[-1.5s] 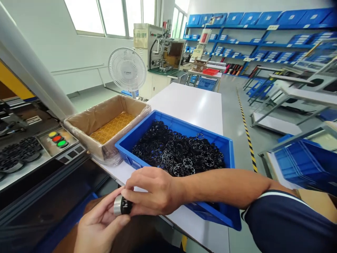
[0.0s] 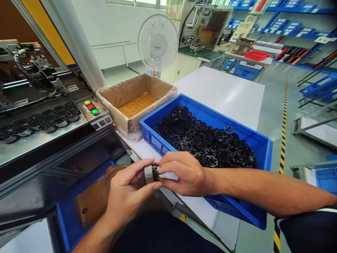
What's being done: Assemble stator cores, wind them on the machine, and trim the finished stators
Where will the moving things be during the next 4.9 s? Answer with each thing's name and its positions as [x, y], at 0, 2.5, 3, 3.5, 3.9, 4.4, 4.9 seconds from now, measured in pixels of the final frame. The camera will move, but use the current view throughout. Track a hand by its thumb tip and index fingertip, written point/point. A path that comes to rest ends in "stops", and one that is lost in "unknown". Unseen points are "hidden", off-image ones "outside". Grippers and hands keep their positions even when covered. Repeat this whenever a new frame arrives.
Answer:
silver stator core: hidden hidden hidden [113, 100] [125, 167] [144, 189] [142, 184]
black plastic end cap: hidden hidden hidden hidden [155, 153] [151, 192] [150, 185]
right hand: [159, 181]/[159, 176] [195, 152]/[187, 154] unknown

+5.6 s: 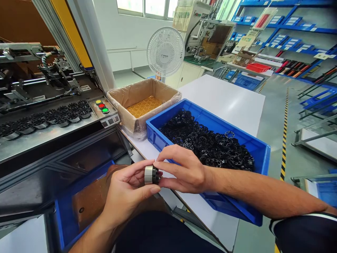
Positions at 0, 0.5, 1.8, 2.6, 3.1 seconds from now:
silver stator core: [148, 175] [147, 168] [149, 165] [153, 173] [157, 172]
black plastic end cap: hidden hidden [164, 165] [160, 172] [163, 172]
left hand: [162, 188]/[156, 163] [157, 172]/[152, 154] [157, 174]/[153, 153] [164, 183]/[159, 161] [165, 181]/[163, 159]
right hand: [158, 185]/[156, 169] [159, 178]/[157, 163] [167, 175]/[162, 160] [165, 179]/[159, 165] [164, 180]/[161, 166]

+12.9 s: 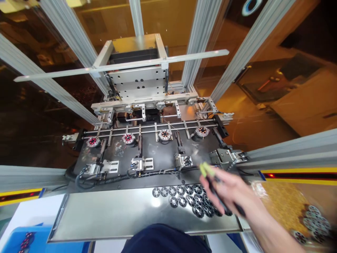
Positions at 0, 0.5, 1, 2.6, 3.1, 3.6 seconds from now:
green and black cutting pliers: [213, 184] [126, 210] [130, 209] stops
red wire-wound stator: [93, 141] [93, 141] [93, 141] [76, 209] [78, 222] hidden
red wire-wound stator: [128, 138] [128, 138] [128, 138] [115, 218] [103, 205] [103, 205]
right hand: [207, 186]/[195, 169] [131, 226]/[125, 207] [126, 161]/[125, 156] [110, 226]/[110, 227] [115, 204]/[113, 197] [205, 135]/[198, 130]

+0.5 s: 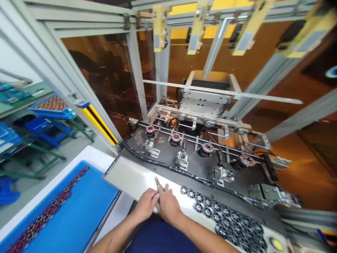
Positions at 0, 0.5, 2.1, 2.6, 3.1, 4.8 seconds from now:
red wire-wound stator: [150, 129] [150, 129] [133, 164] [133, 172] hidden [135, 172]
red wire-wound stator: [176, 137] [176, 137] [150, 188] [141, 174] stops
copper wire-wound stator: [207, 148] [207, 148] [207, 148] [207, 148] [207, 148] [127, 185]
left hand: [161, 193]/[163, 199] [143, 137]/[143, 134] [134, 164]/[134, 165] [137, 171]/[135, 171] [209, 150]/[211, 146] [130, 186]/[129, 186]
right hand: [160, 201]/[157, 185] [181, 149]/[180, 146] [149, 189]/[147, 190] [166, 173]/[164, 168] [253, 166]/[246, 159] unknown

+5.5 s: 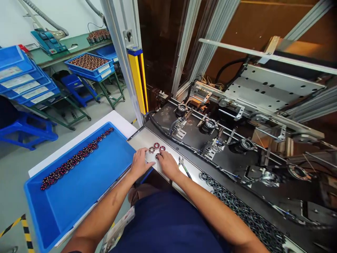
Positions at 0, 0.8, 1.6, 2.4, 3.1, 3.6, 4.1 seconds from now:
stator core with black caps: [203, 176] [202, 180] [191, 164] [183, 97] [182, 106] [182, 98] hidden
left hand: [154, 161]/[150, 151] [160, 166]/[151, 150] [189, 167]/[190, 157] [149, 146]/[145, 143] [147, 150]/[144, 146] [144, 150]/[144, 147] [164, 170]/[165, 168]
right hand: [158, 161]/[158, 158] [200, 184]/[201, 179] [194, 171]/[195, 159] [180, 101]/[179, 97] [179, 109]/[180, 109] [193, 109]/[192, 107] [198, 190]/[200, 175]

